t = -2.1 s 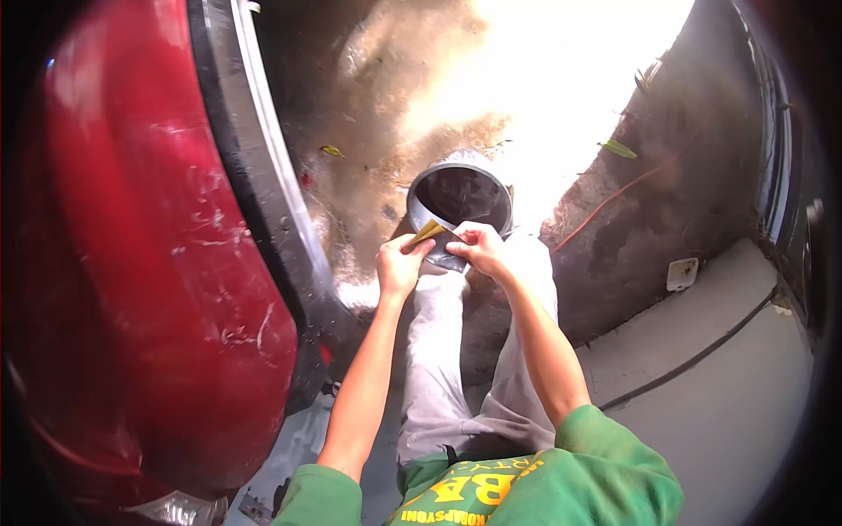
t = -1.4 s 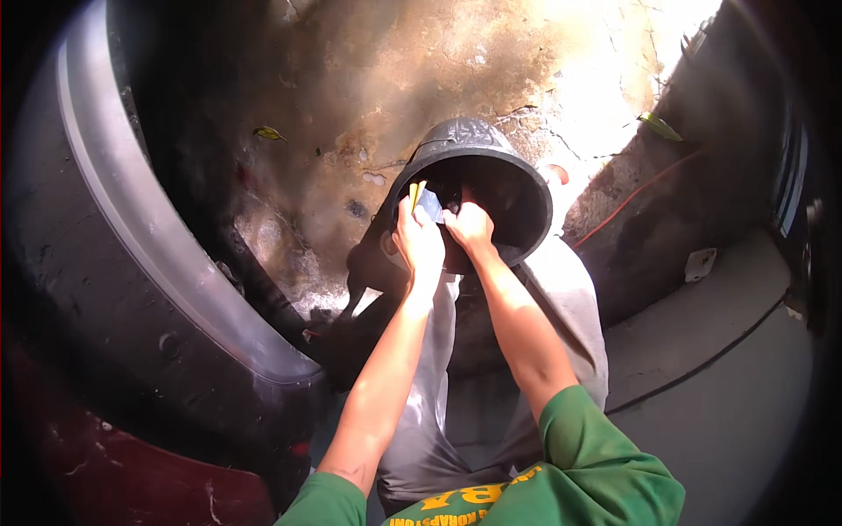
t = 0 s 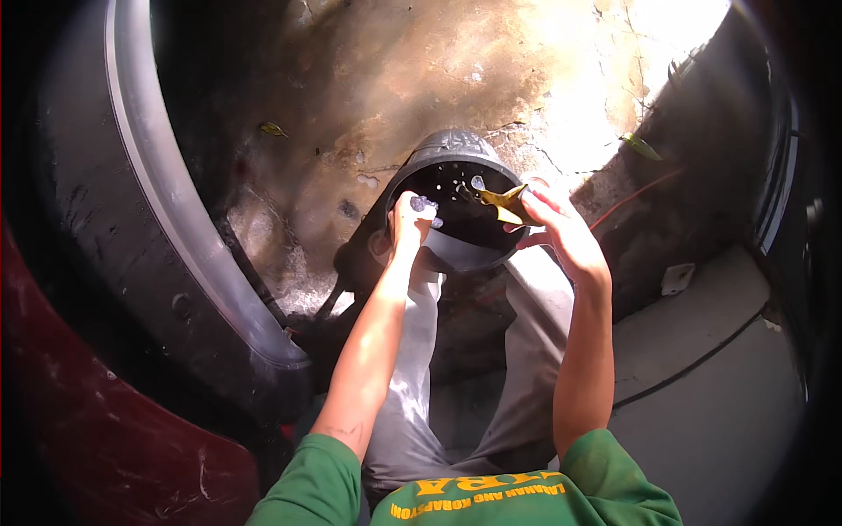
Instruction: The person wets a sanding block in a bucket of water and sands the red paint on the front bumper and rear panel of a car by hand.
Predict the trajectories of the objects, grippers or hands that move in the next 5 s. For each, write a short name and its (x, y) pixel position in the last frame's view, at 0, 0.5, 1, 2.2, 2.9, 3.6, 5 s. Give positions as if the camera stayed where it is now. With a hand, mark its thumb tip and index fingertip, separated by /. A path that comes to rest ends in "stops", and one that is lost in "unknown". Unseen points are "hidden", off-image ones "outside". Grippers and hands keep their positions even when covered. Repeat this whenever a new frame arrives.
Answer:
yellow sanding block with dark sandpaper: (505, 204) (458, 201) (480, 192) (391, 174) (564, 167) (562, 189) (568, 243)
left hand: (434, 203)/(421, 202) (447, 194)/(431, 169) (454, 197)/(449, 186) (421, 308)/(387, 285) unknown
right hand: (527, 194)/(511, 192) (468, 219)/(473, 191) (500, 179)/(508, 167) (397, 207)/(391, 209) (572, 174)/(569, 165) (576, 196)/(575, 190) (568, 254)/(572, 248)

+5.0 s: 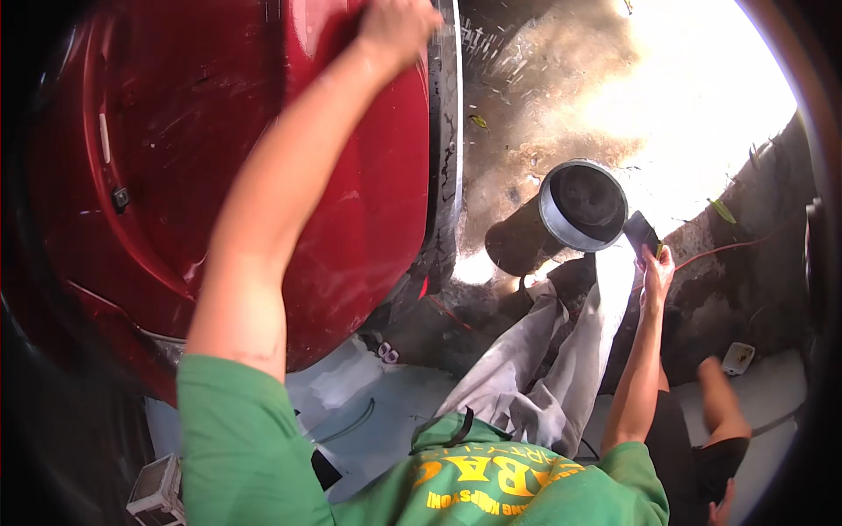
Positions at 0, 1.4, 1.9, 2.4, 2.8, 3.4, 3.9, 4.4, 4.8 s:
yellow sanding block with dark sandpaper: (643, 237) (359, 156) (371, 221) (373, 231) (377, 182) (388, 72) (401, 49) (480, 196) (478, 169)
black cloth rag: hidden (316, 247) (71, 281) (30, 277) hidden hidden hidden hidden hidden
left hand: (414, 28)/(418, 30) (318, 237)/(313, 222) (58, 258)/(44, 258) unknown
right hand: (642, 243)/(646, 243) (348, 185)/(368, 147) (358, 230)/(376, 193) (359, 235)/(376, 198) (362, 191)/(379, 150) (376, 100)/(391, 60) (387, 85)/(406, 48) (469, 203)/(480, 188) (477, 182)/(481, 177)

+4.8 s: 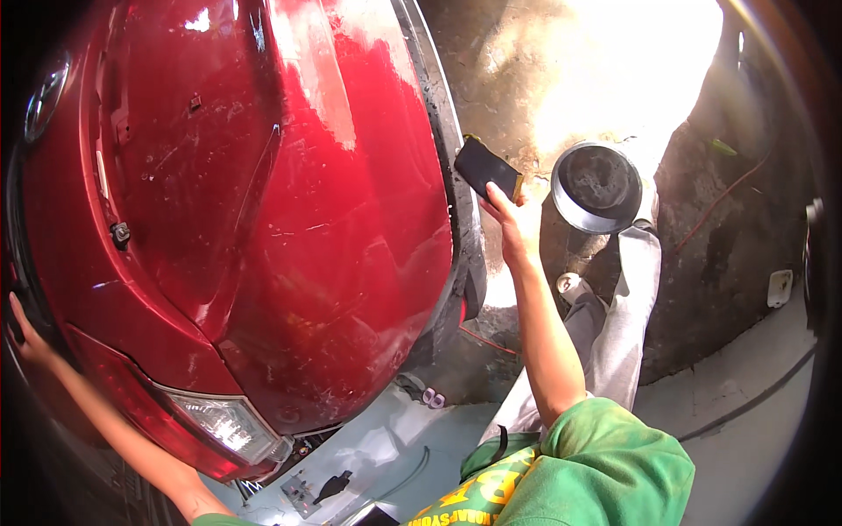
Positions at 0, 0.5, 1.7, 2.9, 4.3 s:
yellow sanding block with dark sandpaper: (488, 170) (487, 154) (405, 94) (353, 119) (378, 96)
right hand: (490, 182)/(493, 177) (488, 165)/(498, 159) (397, 128)/(415, 86) (378, 151)/(359, 93) (386, 127)/(381, 77)

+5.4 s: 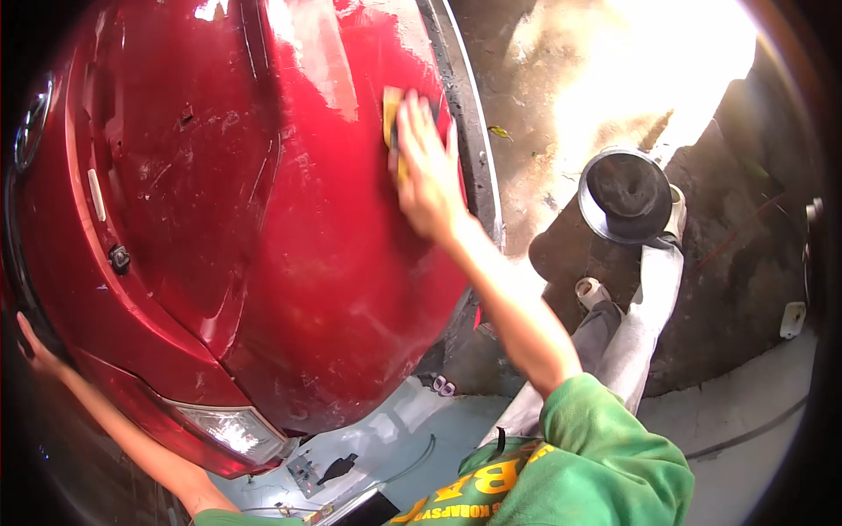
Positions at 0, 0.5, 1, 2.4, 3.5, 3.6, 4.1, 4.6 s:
yellow sanding block with dark sandpaper: (401, 128) (430, 227) (522, 218) (596, 205) (420, 102) (398, 169) (418, 229) (411, 209)
black cloth rag: (24, 342) (25, 342) (26, 341) (528, 276) (35, 346) (38, 358) (34, 361) (39, 375)
right hand: (396, 175)/(404, 120) (418, 256)/(432, 209) (530, 229)/(557, 209) (597, 224)/(572, 192) (387, 144)/(395, 100) (386, 199)/(389, 153) (392, 251)/(392, 205) (387, 228)/(383, 175)

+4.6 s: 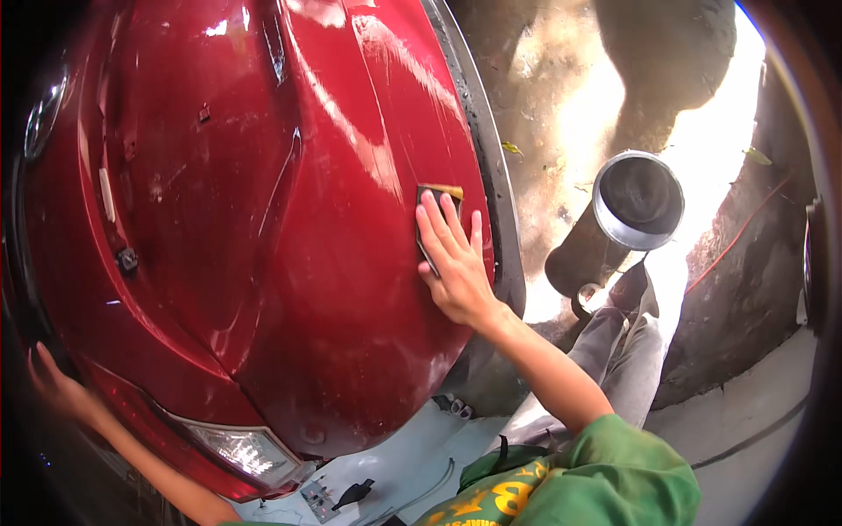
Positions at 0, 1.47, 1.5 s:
yellow sanding block with dark sandpaper: (438, 217) (456, 180) (459, 147)
black cloth rag: (41, 370) (47, 386) (47, 382)
right hand: (414, 238)/(410, 182) (428, 190)/(434, 142) (426, 156)/(431, 109)

